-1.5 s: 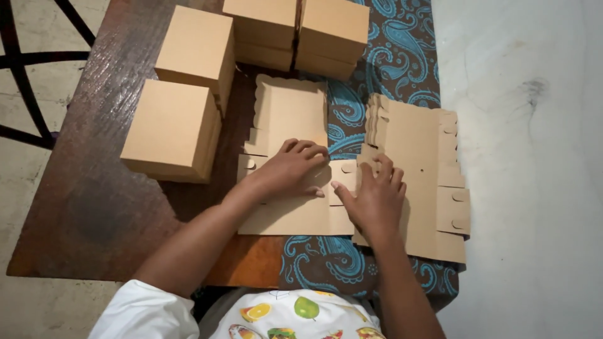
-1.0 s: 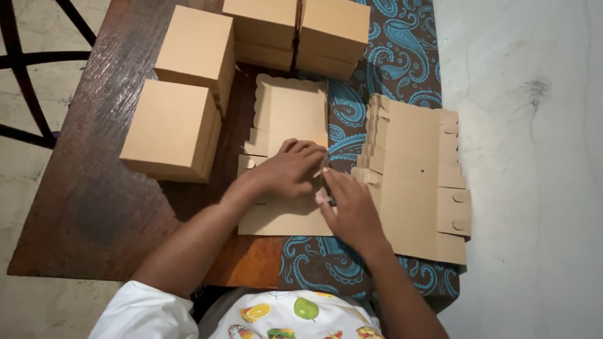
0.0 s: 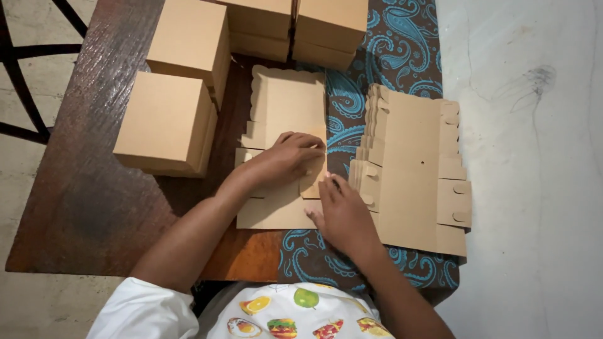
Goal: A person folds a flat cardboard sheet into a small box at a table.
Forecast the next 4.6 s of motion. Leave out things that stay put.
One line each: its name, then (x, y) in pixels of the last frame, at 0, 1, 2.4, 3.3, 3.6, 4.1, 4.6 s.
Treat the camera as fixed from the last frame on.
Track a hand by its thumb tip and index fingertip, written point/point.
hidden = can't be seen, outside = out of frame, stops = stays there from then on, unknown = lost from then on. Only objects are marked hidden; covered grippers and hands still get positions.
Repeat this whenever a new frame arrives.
brown die-cut cardboard box blank: (285, 151) (292, 145) (297, 159) (293, 158) (291, 157) stops
left hand: (305, 172)/(322, 157) (314, 197)/(327, 167) (325, 205)/(334, 182) (286, 133)/(284, 105) (290, 121)/(269, 72) (291, 117)/(279, 68) (292, 117)/(284, 80)
right hand: (309, 210)/(320, 181) (330, 218)/(336, 180) (350, 203)/(351, 198) (279, 102)/(286, 81) (295, 111)/(299, 87) (292, 111)/(287, 73) (291, 111)/(286, 86)

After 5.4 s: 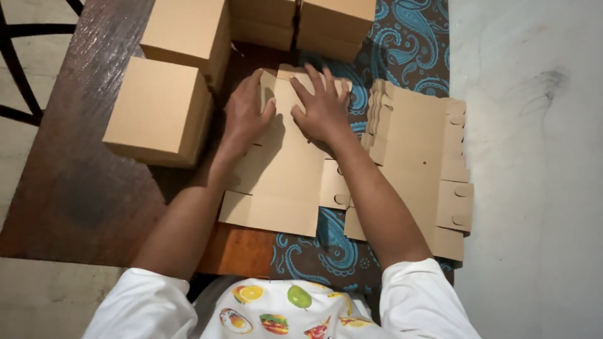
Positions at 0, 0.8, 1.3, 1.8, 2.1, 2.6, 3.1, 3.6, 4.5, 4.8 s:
brown die-cut cardboard box blank: (286, 151) (288, 150) (288, 152) (292, 151) (292, 152) (291, 153) (291, 153) (298, 153) stops
left hand: (273, 100)/(261, 68) (287, 134)/(281, 110) (260, 142)/(255, 114) (275, 161)/(279, 143) (280, 175)/(274, 143) (273, 186)/(268, 158) (249, 176)/(237, 140) (271, 188)/(275, 171) (266, 220)/(259, 192) (268, 224)/(259, 194)
right hand: (296, 109)/(293, 82) (297, 108)/(283, 87) (291, 107)/(278, 96) (277, 137)/(276, 95) (276, 138)/(276, 97) (276, 139)/(275, 96) (273, 139)/(265, 120) (275, 131)/(265, 98) (275, 162)/(262, 113) (273, 164)/(261, 113)

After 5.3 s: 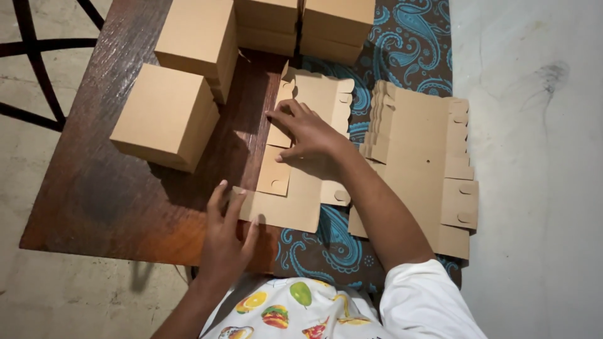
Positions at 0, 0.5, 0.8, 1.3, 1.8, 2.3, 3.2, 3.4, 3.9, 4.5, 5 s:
brown die-cut cardboard box blank: (302, 151) (302, 151) (303, 151) (303, 153) (302, 155) (302, 154) (290, 153) (293, 155) (301, 163) stops
left hand: (257, 221)/(247, 195) (266, 193)/(267, 184) (281, 234)/(271, 195) (283, 248)/(265, 201) (276, 273)/(259, 225) (274, 272)/(259, 229) (288, 155)/(285, 140) (292, 137)/(286, 113) (289, 115)/(288, 95) (286, 105)/(270, 72) (313, 127)/(300, 77)
right hand: (277, 160)/(266, 113) (277, 159)/(266, 113) (279, 163)/(267, 116) (277, 161)/(266, 115) (276, 163)/(265, 116) (276, 163)/(265, 117) (310, 106)/(304, 99) (312, 108)/(304, 100) (310, 105)/(305, 93) (316, 109)/(329, 83) (320, 113)/(343, 70)

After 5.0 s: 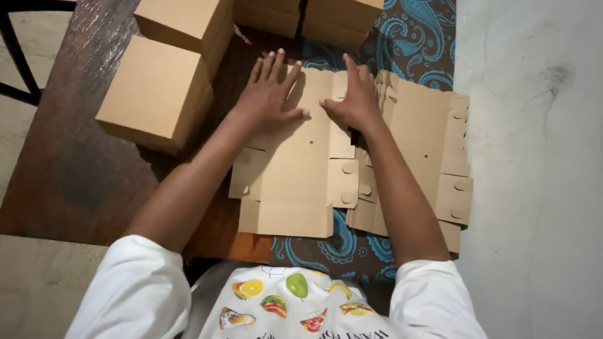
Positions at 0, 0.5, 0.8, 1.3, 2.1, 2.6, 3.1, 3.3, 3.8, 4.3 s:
left hand: (312, 115)/(301, 61) (312, 121)/(308, 62) (303, 120)/(311, 78) (317, 131)/(329, 113) (334, 116)/(342, 78) (332, 129)/(342, 92) (334, 132)/(344, 93) (335, 133)/(346, 92) (338, 128)/(345, 93) (332, 121)/(339, 94)
right hand: (320, 100)/(346, 56) (324, 110)/(335, 73) (339, 91)/(334, 85) (340, 85)/(337, 75) (340, 88)/(335, 82) (351, 97)/(350, 82) (350, 92)/(349, 78) (346, 91)/(346, 79) (343, 95)/(348, 79) (340, 92)/(348, 82)

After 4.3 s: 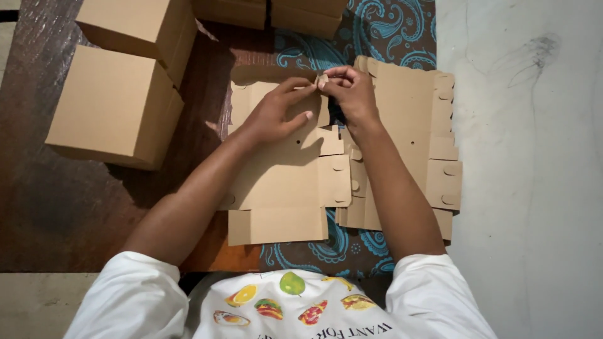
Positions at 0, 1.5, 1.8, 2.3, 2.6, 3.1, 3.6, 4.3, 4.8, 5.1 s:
brown die-cut cardboard box blank: (285, 154) (285, 153) (287, 152) (278, 154) (280, 153) (282, 152) (279, 153) (284, 153) (291, 148) (285, 131)
left hand: (310, 116)/(316, 87) (288, 96)/(292, 79) (244, 78)/(248, 72) (264, 83)/(261, 75) (257, 69)/(253, 68) (268, 70)/(260, 68) (266, 69)/(266, 66) (249, 78)/(252, 82) (312, 188)/(314, 134) (316, 176)/(313, 112)
right hand: (317, 84)/(325, 72) (332, 81)/(326, 70) (332, 82)/(325, 77) (281, 95)/(266, 68) (278, 98)/(265, 70) (282, 96)/(268, 73) (278, 98)/(268, 68) (352, 62)/(356, 33) (335, 136)/(336, 115) (334, 116)/(330, 93)

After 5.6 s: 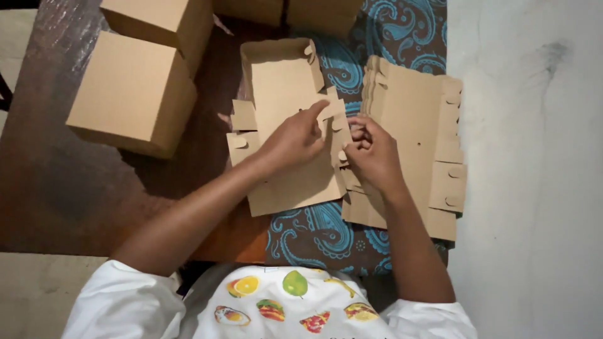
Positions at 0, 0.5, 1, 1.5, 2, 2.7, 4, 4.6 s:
brown die-cut cardboard box blank: (290, 131) (289, 136) (297, 128) (300, 120) (297, 125) (297, 126) (317, 119) (314, 122)
left hand: (322, 144)/(327, 103) (345, 104)/(339, 107) (339, 106)/(341, 106) (340, 135)/(340, 134) (338, 142)/(337, 133) (338, 146)/(338, 132) (281, 130)/(280, 122) (281, 118)/(277, 107)
right hand: (348, 146)/(349, 122) (343, 161)/(347, 120) (354, 151)/(353, 133) (347, 135)/(352, 120) (340, 137)/(348, 125) (347, 142)/(349, 131) (289, 149)/(286, 122) (290, 126)/(291, 111)

